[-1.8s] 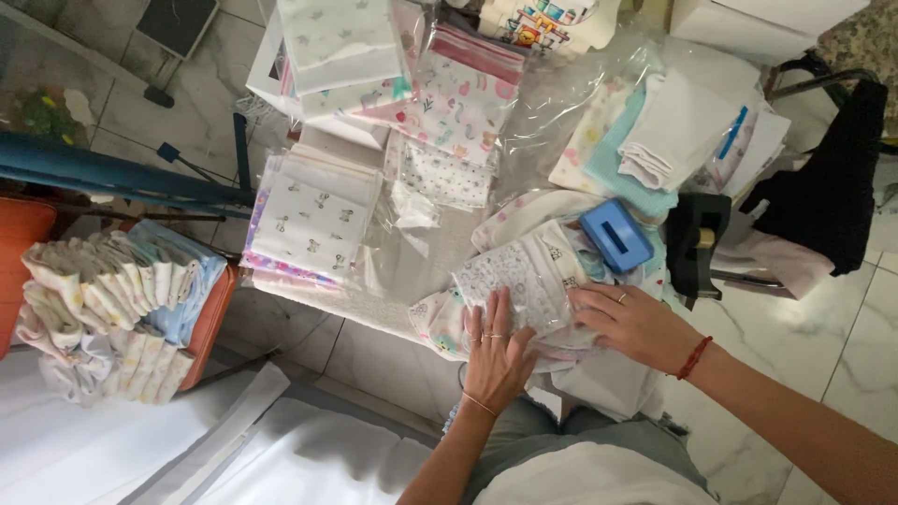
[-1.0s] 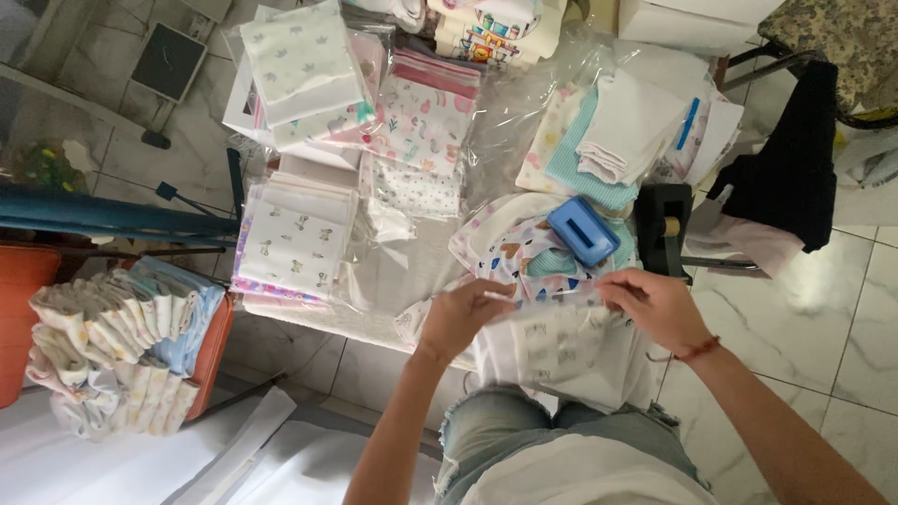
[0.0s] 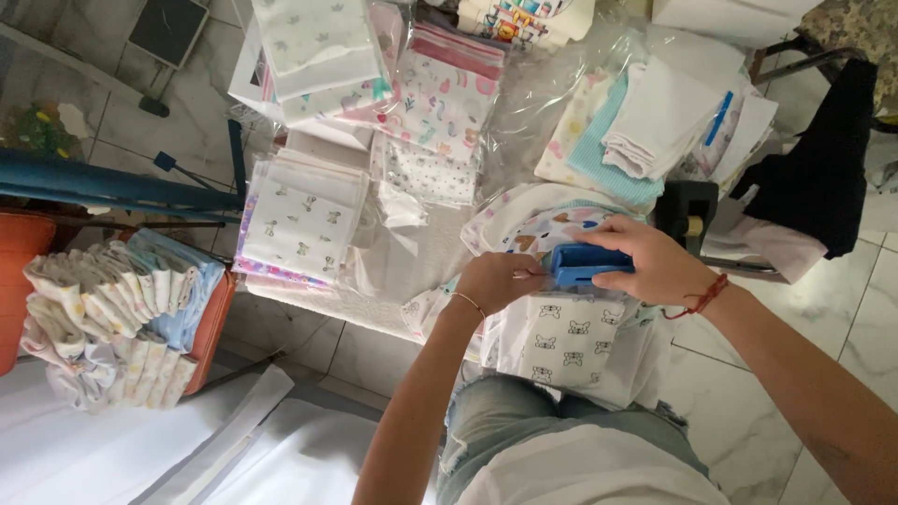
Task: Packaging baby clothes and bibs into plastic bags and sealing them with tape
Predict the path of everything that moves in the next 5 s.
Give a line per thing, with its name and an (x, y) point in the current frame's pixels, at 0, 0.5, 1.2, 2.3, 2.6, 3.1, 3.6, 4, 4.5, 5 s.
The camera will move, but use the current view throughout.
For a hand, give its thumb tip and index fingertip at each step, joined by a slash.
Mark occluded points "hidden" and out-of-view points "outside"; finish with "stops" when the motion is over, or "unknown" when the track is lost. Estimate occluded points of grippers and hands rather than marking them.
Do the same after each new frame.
blue hole punch: (591, 267) (589, 278) (601, 274) (605, 219) stops
bag of white animal-print cloths: (561, 339) (563, 341) (571, 343) (307, 33) (302, 20) (311, 34) stops
bag of striped and pastel-print cloths: (443, 88) (443, 88) (443, 88) (443, 88) (443, 88) (449, 78) (612, 245) (543, 298) (522, 243) (526, 286)
left hand: (544, 282)/(541, 273) (545, 281)/(541, 274) (549, 285)/(545, 275) (254, 61)/(245, 53) (319, 85)/(299, 41) (480, 125)/(481, 116) (589, 268)/(604, 230) (498, 259)/(495, 248) (485, 334)/(496, 326) (480, 330)/(485, 335)
right hand: (594, 274)/(573, 233) (583, 289)/(573, 252) (599, 285)/(591, 243) (648, 265)/(651, 256) (651, 273)/(652, 252) (622, 294)/(616, 271) (590, 276)/(598, 208) (593, 265)/(567, 253) (596, 314)/(577, 313) (596, 313)/(592, 319)

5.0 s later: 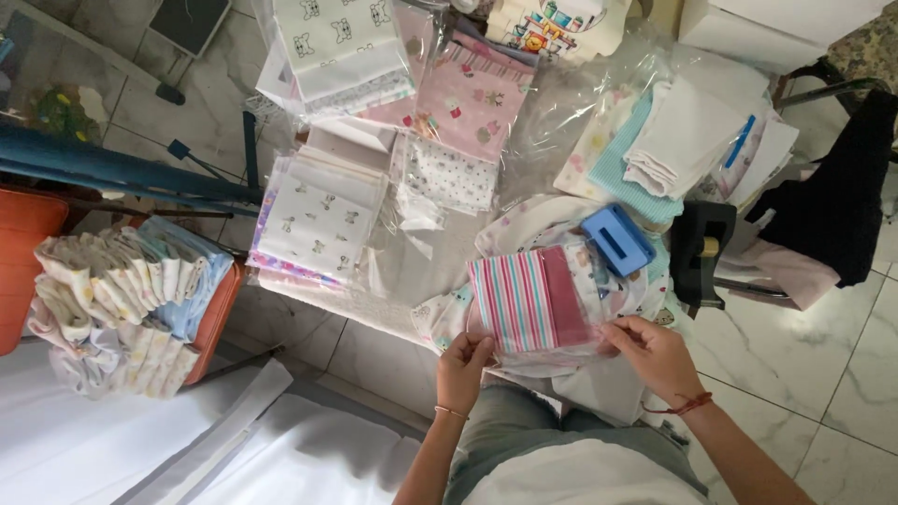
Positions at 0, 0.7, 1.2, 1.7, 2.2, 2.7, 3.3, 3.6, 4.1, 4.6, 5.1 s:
bag of striped and pastel-print cloths: (536, 299) (543, 298) (542, 296) (542, 297) (544, 301) (538, 302) (530, 289) (531, 303) (529, 298) (535, 300) (579, 355)
left hand: (488, 340)/(492, 346) (529, 340)/(543, 320) (533, 341)/(545, 319) (532, 340)/(547, 318) (530, 338)/(542, 320) (527, 339)/(540, 320) (525, 339)/(534, 324) (525, 336)/(535, 323) (541, 363)/(539, 344) (533, 355)/(521, 364) (553, 320)/(554, 309)
right hand: (606, 330)/(601, 335) (698, 317)/(685, 310) (720, 293)/(718, 296) (697, 313)/(699, 322) (712, 317)/(711, 326) (693, 313)/(700, 328) (554, 322)/(520, 315) (539, 299)/(512, 278) (567, 349)/(570, 318) (597, 348)/(585, 340) (635, 306)/(629, 316)

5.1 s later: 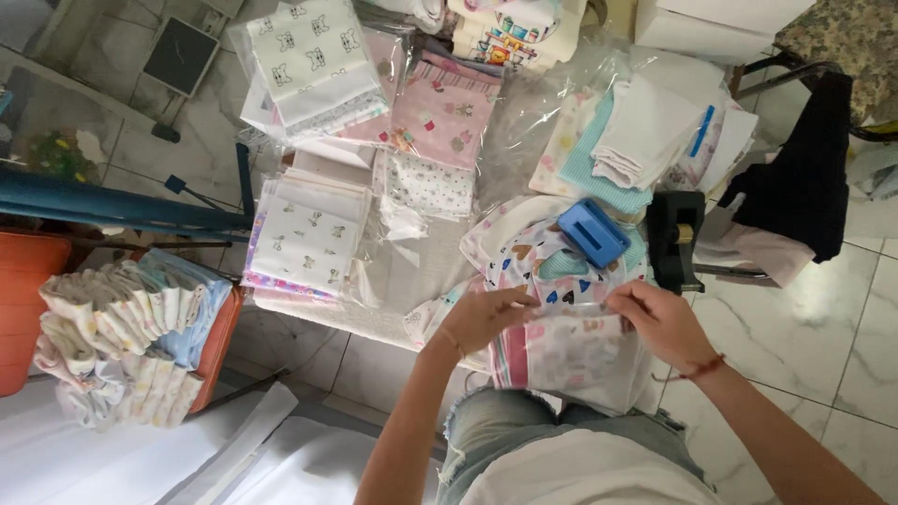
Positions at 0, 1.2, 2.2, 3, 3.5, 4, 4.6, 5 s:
blue hole punch: (592, 233) (607, 276) (601, 305) (595, 238) (603, 242) stops
bag of striped and pastel-print cloths: (564, 348) (565, 346) (565, 357) (539, 317) (307, 55) stops
bag of pink patterned cloths: (443, 112) (443, 112) (443, 112) (443, 112) (443, 112) (443, 112) (449, 111) (471, 198)
left hand: (534, 314)/(536, 305) (553, 298)/(548, 289) (558, 305)/(557, 298) (506, 295)/(506, 292) (255, 80)/(280, 93) (312, 127)/(293, 125) (441, 143)/(438, 153) (482, 229)/(492, 238)
right hand: (613, 296)/(609, 306) (609, 294)/(604, 259) (591, 305)/(586, 281) (613, 242)/(623, 219) (633, 270)/(640, 260) (647, 275)/(651, 255) (593, 302)/(582, 293) (553, 243)/(523, 247)

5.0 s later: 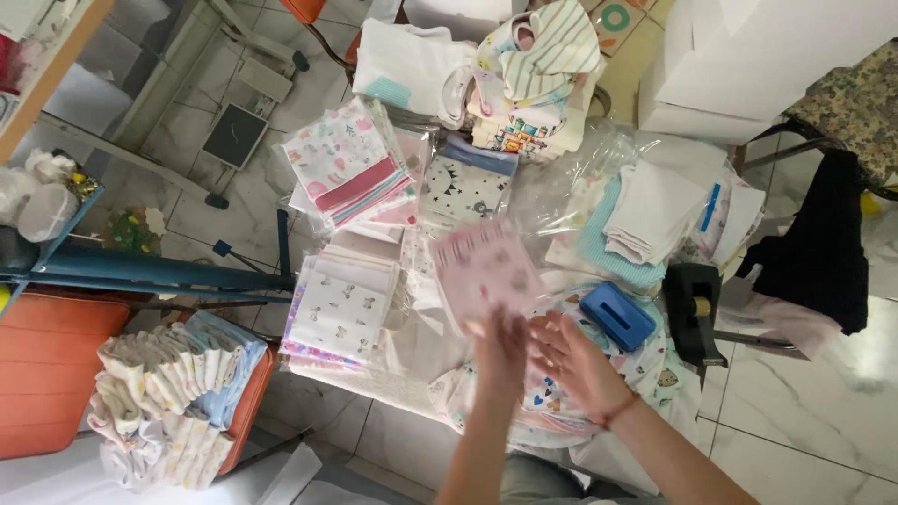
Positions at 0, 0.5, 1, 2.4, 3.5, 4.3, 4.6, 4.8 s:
bag of pink patterned cloths: (488, 276) (537, 343) (540, 330) (555, 355) (551, 358) (533, 356) (536, 353) (541, 354)
left hand: (499, 305)/(509, 313) (498, 377)/(451, 318) (505, 404)/(503, 400) (533, 388)/(533, 364) (530, 386)/(530, 367) (528, 386)/(524, 366) (534, 392)/(535, 371) (568, 412)/(552, 368)
right hand: (565, 322)/(539, 322) (565, 364)/(548, 366) (620, 420)/(604, 414) (717, 346)/(713, 349) (702, 376)/(696, 376) (550, 348)/(541, 305) (586, 354)/(593, 353) (603, 396)/(619, 379)

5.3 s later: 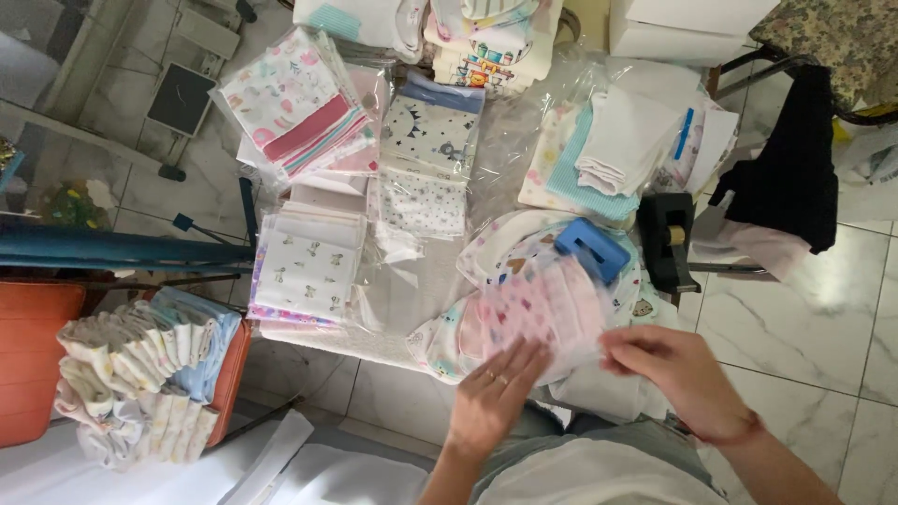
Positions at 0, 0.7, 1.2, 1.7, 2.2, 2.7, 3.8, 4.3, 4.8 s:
blue hole punch: (591, 251) (590, 249) (577, 298) (578, 315) (582, 310) (593, 254) (603, 251) stops
bag of pink patterned cloths: (536, 317) (540, 361) (547, 362) (543, 366) (542, 364) (530, 328) (288, 109) stops
bag of blue and white cloths: (431, 126) (431, 126) (431, 126) (431, 126) (431, 126) (431, 126) (431, 126) (432, 135) (572, 225)
left hand: (526, 366)/(549, 355) (535, 309)/(534, 308) (544, 308)/(541, 303) (546, 310)/(545, 305) (542, 313)/(540, 308) (505, 298)/(502, 288) (340, 149)/(340, 134) (458, 184)/(465, 163) (551, 287)/(549, 271)
right hand: (613, 349)/(601, 342) (584, 249)/(602, 251) (579, 306)/(562, 265) (576, 326)/(557, 290) (577, 331)/(568, 288) (582, 244)/(600, 222) (633, 280)/(641, 251) (581, 313)/(568, 305) (567, 247)/(566, 243)

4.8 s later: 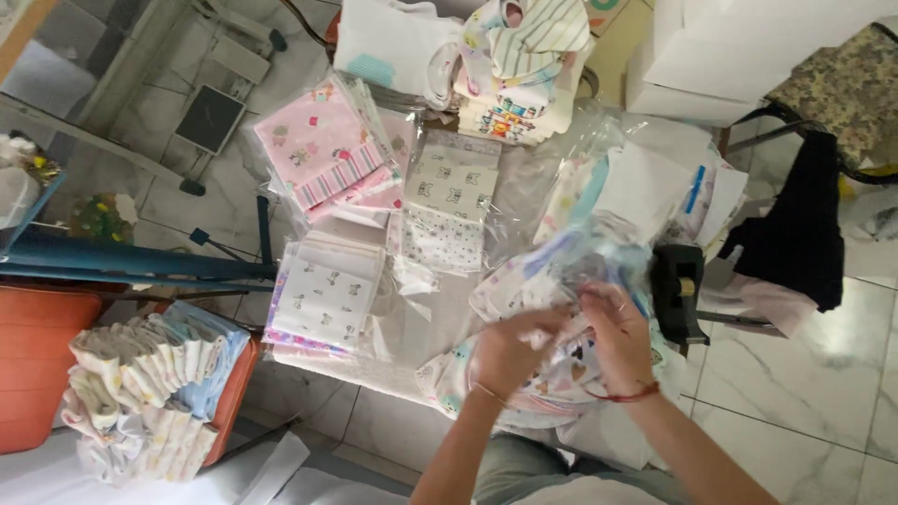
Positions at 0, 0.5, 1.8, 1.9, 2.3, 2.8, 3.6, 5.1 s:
bag of blue and white cloths: (589, 274) (578, 366) (572, 394) (567, 367) (552, 360) (548, 362) (526, 340) (526, 338)
left hand: (566, 333)/(565, 317) (522, 349)/(523, 346) (524, 385)/(508, 371) (513, 385)/(503, 373) (518, 406)/(525, 393) (513, 443)/(528, 442) (511, 415)/(511, 410) (525, 391)/(531, 367)
right hand: (584, 295)/(583, 291) (623, 339)/(623, 308) (624, 377)/(619, 385) (628, 378)/(621, 374) (601, 401)/(583, 389) (621, 430)/(600, 427) (611, 375)/(599, 379) (584, 334)/(584, 333)

